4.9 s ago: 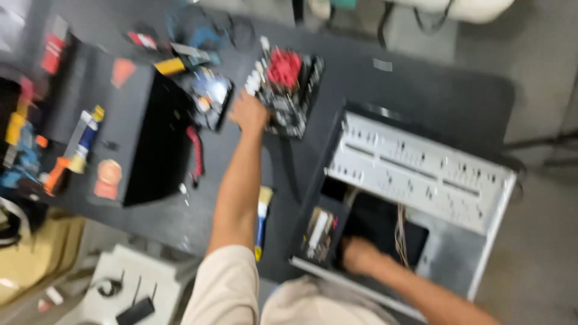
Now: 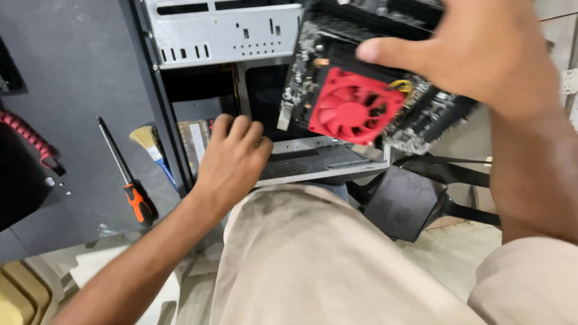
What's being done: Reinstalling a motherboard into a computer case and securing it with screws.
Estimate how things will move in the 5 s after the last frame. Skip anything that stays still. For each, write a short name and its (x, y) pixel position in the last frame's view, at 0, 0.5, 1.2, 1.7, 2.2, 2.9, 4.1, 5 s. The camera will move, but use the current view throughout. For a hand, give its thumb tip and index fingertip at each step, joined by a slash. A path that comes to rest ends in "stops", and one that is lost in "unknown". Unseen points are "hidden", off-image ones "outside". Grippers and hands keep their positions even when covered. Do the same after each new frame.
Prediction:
motherboard with red fan: hidden hidden (498, 104) (487, 102) (486, 106) (480, 111) (470, 110) (470, 118)
bundle of thin multicolored case wires: hidden (333, 111) (335, 100) (341, 104) (322, 88) (330, 55) (329, 72) (338, 60)
left hand: (255, 144)/(255, 155) (311, 129)/(312, 134) (334, 81)/(325, 80) (339, 65)/(349, 52) (315, 111)/(332, 103) (328, 48)/(322, 45) (328, 99)/(328, 86) (343, 71)/(339, 41)

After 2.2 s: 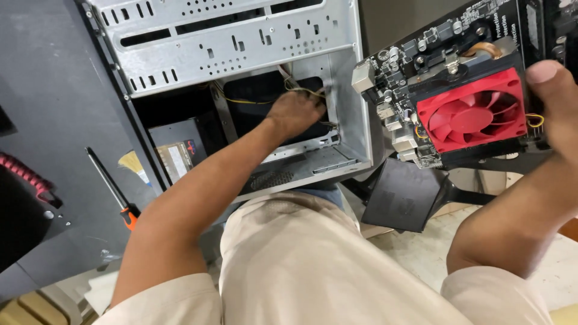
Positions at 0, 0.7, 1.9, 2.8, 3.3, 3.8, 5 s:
motherboard with red fan: (470, 88) (464, 94) (452, 95) (454, 102) (451, 93) (369, 70) (345, 124)
bundle of thin multicolored case wires: (305, 88) (310, 54) (311, 72) (318, 59) (322, 51) hidden hidden
yellow and black power cable: (244, 100) (244, 100) (244, 100) (244, 100) (244, 100) (235, 96) (209, 145)
left hand: (302, 112)/(319, 101) (308, 48)/(303, 45) (315, 98)/(313, 86) (326, 68)/(319, 39) (298, 91)/(299, 73) (282, 123)/(282, 118) (245, 168)/(243, 160)
right hand: (534, 62)/(510, 84) (525, 77)/(561, 51) (505, 78)/(527, 67) (507, 85)/(530, 80) (504, 72)/(527, 54) (363, 30)/(384, 10) (339, 60)/(343, 68)

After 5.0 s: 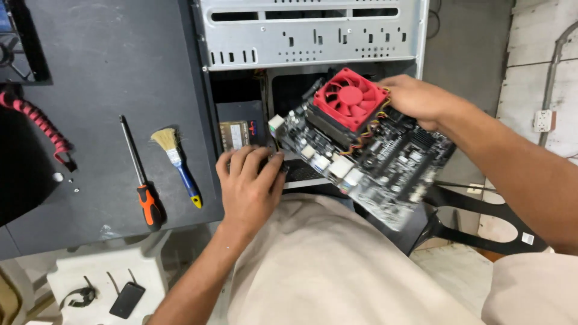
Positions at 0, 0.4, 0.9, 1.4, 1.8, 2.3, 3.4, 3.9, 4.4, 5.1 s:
motherboard with red fan: (366, 144) (361, 135) (353, 136) (354, 128) (346, 123) (335, 118) (358, 137) (338, 125) (322, 125) (319, 128)
yellow and black power cable: (269, 135) (281, 144) (268, 139) (270, 130) (268, 108) (271, 97) (253, 141) (260, 152) (256, 126) hidden
left hand: (277, 166)/(281, 157) (290, 170)/(291, 160) (282, 163)/(275, 156) (282, 160)/(277, 151) (285, 150)/(283, 153) (284, 138)/(278, 139) (254, 167)/(255, 160) (264, 174)/(266, 170) (257, 164)/(258, 172) (276, 147)/(264, 146)
right hand: (373, 86)/(374, 94) (356, 72)/(363, 89) (338, 80)/(358, 75) (347, 85)/(363, 77) (337, 72)/(335, 61) (333, 68)/(336, 63) (344, 102)/(344, 57) (312, 114)/(328, 62) (312, 115)/(328, 74) (300, 119)/(319, 81)

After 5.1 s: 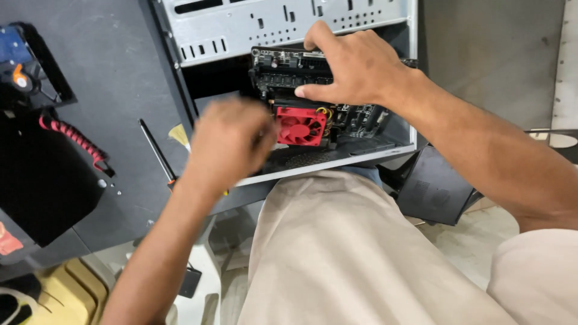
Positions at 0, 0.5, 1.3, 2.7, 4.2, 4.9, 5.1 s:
motherboard with red fan: (321, 95) (320, 97) (319, 81) (333, 77) (315, 58) (318, 83) (316, 91)
left hand: (275, 123)/(262, 125) (297, 108)/(282, 50) (324, 97)/(282, 45) (381, 27)/outside (302, 123)/(305, 100) (274, 148)/(274, 151) (267, 145)/(268, 152)
right hand: (299, 90)/(312, 43) (298, 95)/(306, 51) (300, 80)/(306, 28) unknown

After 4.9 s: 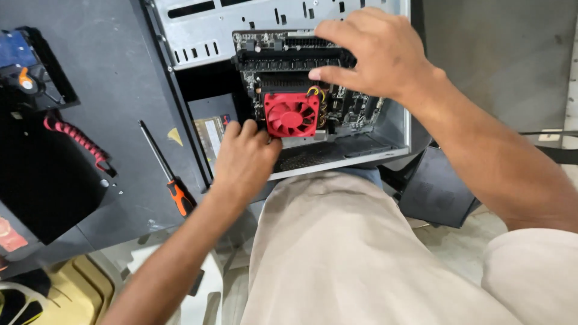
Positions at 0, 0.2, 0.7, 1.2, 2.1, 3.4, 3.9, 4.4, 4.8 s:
motherboard with red fan: (309, 86) (307, 93) (317, 80) (338, 65) (393, 61) hidden (368, 79) (374, 74) (328, 82)
yellow and black power cable: hidden hidden (255, 118) (238, 115) (269, 84) hidden (275, 84) (265, 105) (258, 120)
left hand: (267, 149)/(268, 153) (261, 147)/(262, 153) (249, 144)/(254, 151) (242, 124)/(242, 106) (279, 84)/(271, 78) (294, 102)/(291, 111) (300, 114)/(287, 48) (293, 124)/(274, 52) (245, 87)/(237, 24)
right hand: (312, 75)/(323, 36) (313, 86)/(326, 48) (326, 64)/(340, 22) (371, 22)/outside (434, 26)/outside unknown

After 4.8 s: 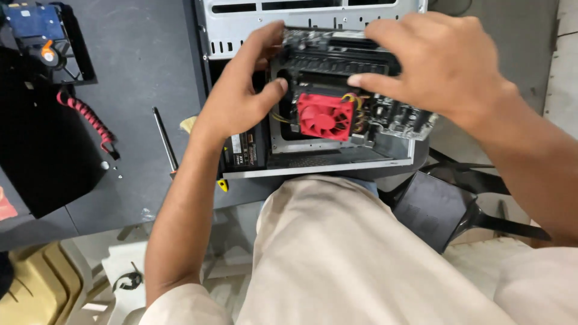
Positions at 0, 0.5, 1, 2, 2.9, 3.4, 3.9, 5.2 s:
motherboard with red fan: (352, 88) (321, 103) (323, 105) (346, 87) (338, 92) (342, 108) (329, 109) (320, 111)
left hand: (278, 83)/(282, 26) (296, 70)/(275, 66) (290, 65)/(283, 51) (281, 135)/(269, 107) (273, 151)/(267, 149) (264, 136)/(267, 125) (265, 98)/(270, 99) (259, 79)/(263, 83)
right hand: (356, 81)/(376, 35) (322, 115)/(347, 71) (337, 111)/(362, 79) (369, 89)/(396, 52) (349, 78)/(362, 36) (339, 96)/(353, 61) (322, 95)/(324, 63) (312, 89)/(313, 71)

